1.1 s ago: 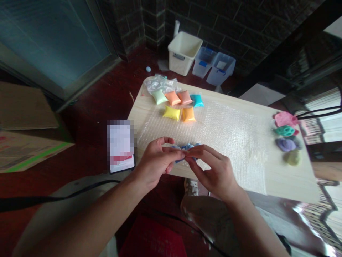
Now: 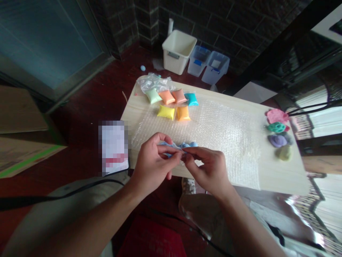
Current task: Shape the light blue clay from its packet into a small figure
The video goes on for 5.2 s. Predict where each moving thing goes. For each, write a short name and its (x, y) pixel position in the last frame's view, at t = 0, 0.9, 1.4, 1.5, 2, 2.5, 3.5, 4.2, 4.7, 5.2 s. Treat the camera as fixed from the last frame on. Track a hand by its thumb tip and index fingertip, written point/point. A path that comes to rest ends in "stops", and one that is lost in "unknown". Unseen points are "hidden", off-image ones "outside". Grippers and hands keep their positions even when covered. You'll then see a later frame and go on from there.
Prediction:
clear plastic packet with light blue clay: (175, 148) (180, 150) (184, 150) (183, 150) (183, 152) (184, 153) (183, 148) (185, 154) (184, 153) (180, 148)
left hand: (184, 152)/(171, 145) (181, 154)/(177, 152) (184, 151)/(184, 150) (183, 151)/(184, 150) (183, 156)/(188, 158) (181, 157)/(186, 158) (182, 155)/(183, 156) (182, 161)/(186, 164) (176, 153)/(179, 157) (173, 149)/(176, 151)
right hand: (187, 157)/(179, 153) (186, 146)/(186, 155) (188, 155)/(182, 146) (186, 155)/(181, 149) (189, 156)/(184, 156) (192, 157)/(184, 157) (188, 162)/(183, 158) (190, 171)/(186, 171) (187, 163)/(192, 165) (183, 159)/(184, 151)

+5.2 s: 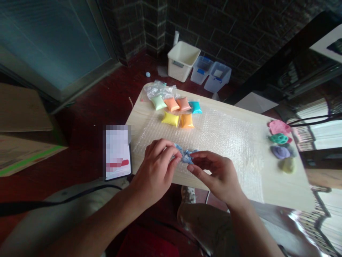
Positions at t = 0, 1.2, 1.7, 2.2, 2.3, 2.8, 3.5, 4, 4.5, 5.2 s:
clear plastic packet with light blue clay: (184, 156) (184, 166) (185, 164) (186, 164) (186, 165) (186, 161) (186, 156) (185, 152) (183, 152) (182, 148)
left hand: (177, 157)/(181, 159) (185, 164)/(187, 169) (184, 164)/(185, 171) (186, 165)/(187, 169) (185, 163)/(186, 169) (182, 158)/(183, 160) (185, 161)/(185, 167) (186, 164)/(188, 167) (183, 161)/(186, 165) (182, 160)/(187, 164)
right hand: (188, 168)/(188, 159) (193, 169)/(181, 161) (189, 172)/(181, 166) (189, 170)/(184, 164) (190, 169)/(184, 164) (189, 170)/(186, 162) (191, 163)/(187, 161) (190, 161)/(189, 160) (191, 158)/(187, 158) (191, 157)/(189, 156)

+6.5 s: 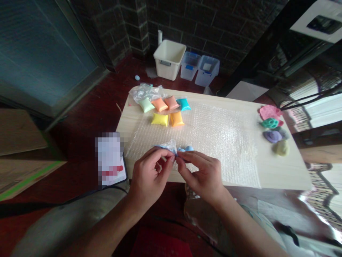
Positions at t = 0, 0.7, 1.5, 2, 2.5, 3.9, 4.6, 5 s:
clear plastic packet with light blue clay: (169, 148) (171, 148) (142, 135) (153, 138) (173, 152) (175, 158) (179, 154) (174, 153)
left hand: (172, 157)/(174, 160) (173, 156)/(172, 160) (147, 141)/(147, 145) (153, 142)/(153, 146) (166, 155)/(167, 159) (169, 161)/(168, 165) (173, 165)/(173, 169) (164, 156)/(164, 160)
right hand: (179, 161)/(174, 156) (178, 163)/(176, 158) (213, 133)/(211, 130) (183, 152)/(178, 152) (188, 148)/(182, 141) (176, 165)/(173, 157) (183, 160)/(178, 153) (176, 162)/(172, 155)

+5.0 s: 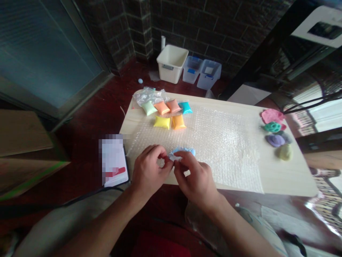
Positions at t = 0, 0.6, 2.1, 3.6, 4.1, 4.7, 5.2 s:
clear plastic packet with light blue clay: (175, 156) (175, 148) (181, 156) (163, 149) (164, 159) (167, 158) (170, 161)
left hand: (165, 159)/(165, 163) (162, 154)/(161, 156) (170, 161)/(172, 165) (160, 151)/(156, 152) (157, 157)/(158, 159) (167, 161)/(171, 161) (162, 164)/(166, 159)
right hand: (177, 165)/(173, 158) (171, 165)/(161, 158) (183, 147)/(191, 163) (171, 165)/(169, 159) (170, 170)/(165, 173) (170, 169)/(167, 170) (172, 167)/(169, 171)

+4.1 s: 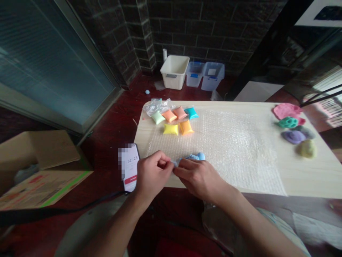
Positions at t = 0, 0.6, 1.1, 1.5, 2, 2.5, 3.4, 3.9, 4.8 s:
clear plastic packet with light blue clay: (175, 163) (178, 163) (180, 165) (180, 159) (181, 162) (179, 160) (178, 168) (175, 171) (173, 180)
left hand: (169, 162)/(170, 164) (178, 166)/(182, 165) (174, 169)/(177, 164) (174, 162)/(171, 169) (175, 162)/(171, 171) (173, 160)/(169, 167) (177, 173)/(181, 157) (176, 176)/(182, 163) (181, 195)/(177, 186)
right hand: (182, 174)/(178, 177) (181, 173)/(179, 174) (183, 171)/(181, 175) (186, 159)/(184, 168) (178, 180)/(179, 175) (176, 183)/(178, 177) (179, 181)/(176, 180) (178, 180)/(171, 177) (183, 185)/(178, 186)

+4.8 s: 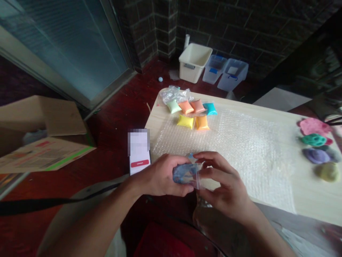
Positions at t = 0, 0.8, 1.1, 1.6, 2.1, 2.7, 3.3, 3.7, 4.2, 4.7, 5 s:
clear plastic packet with light blue clay: (186, 174) (185, 173) (187, 174) (188, 178) (195, 174) (191, 171) (194, 173) (195, 174) (197, 179) (196, 177) (196, 181)
left hand: (194, 191)/(190, 181) (199, 198)/(192, 174) (198, 171)/(189, 176) (197, 160)/(195, 177) (193, 158)/(184, 172) (188, 159)/(182, 172) (189, 162)/(184, 175) (189, 161)/(183, 174) (192, 165)/(184, 178) (191, 163)/(183, 177) (192, 168)/(185, 180)
right hand: (197, 182)/(193, 181) (195, 172)/(196, 168) (195, 169)/(196, 173) (199, 173)/(198, 180) (202, 181)/(200, 177) (196, 173)/(196, 177) (198, 177)/(202, 180) (200, 174)/(200, 178) (198, 173)/(201, 180) (199, 174)/(199, 175) (198, 174)/(201, 178)

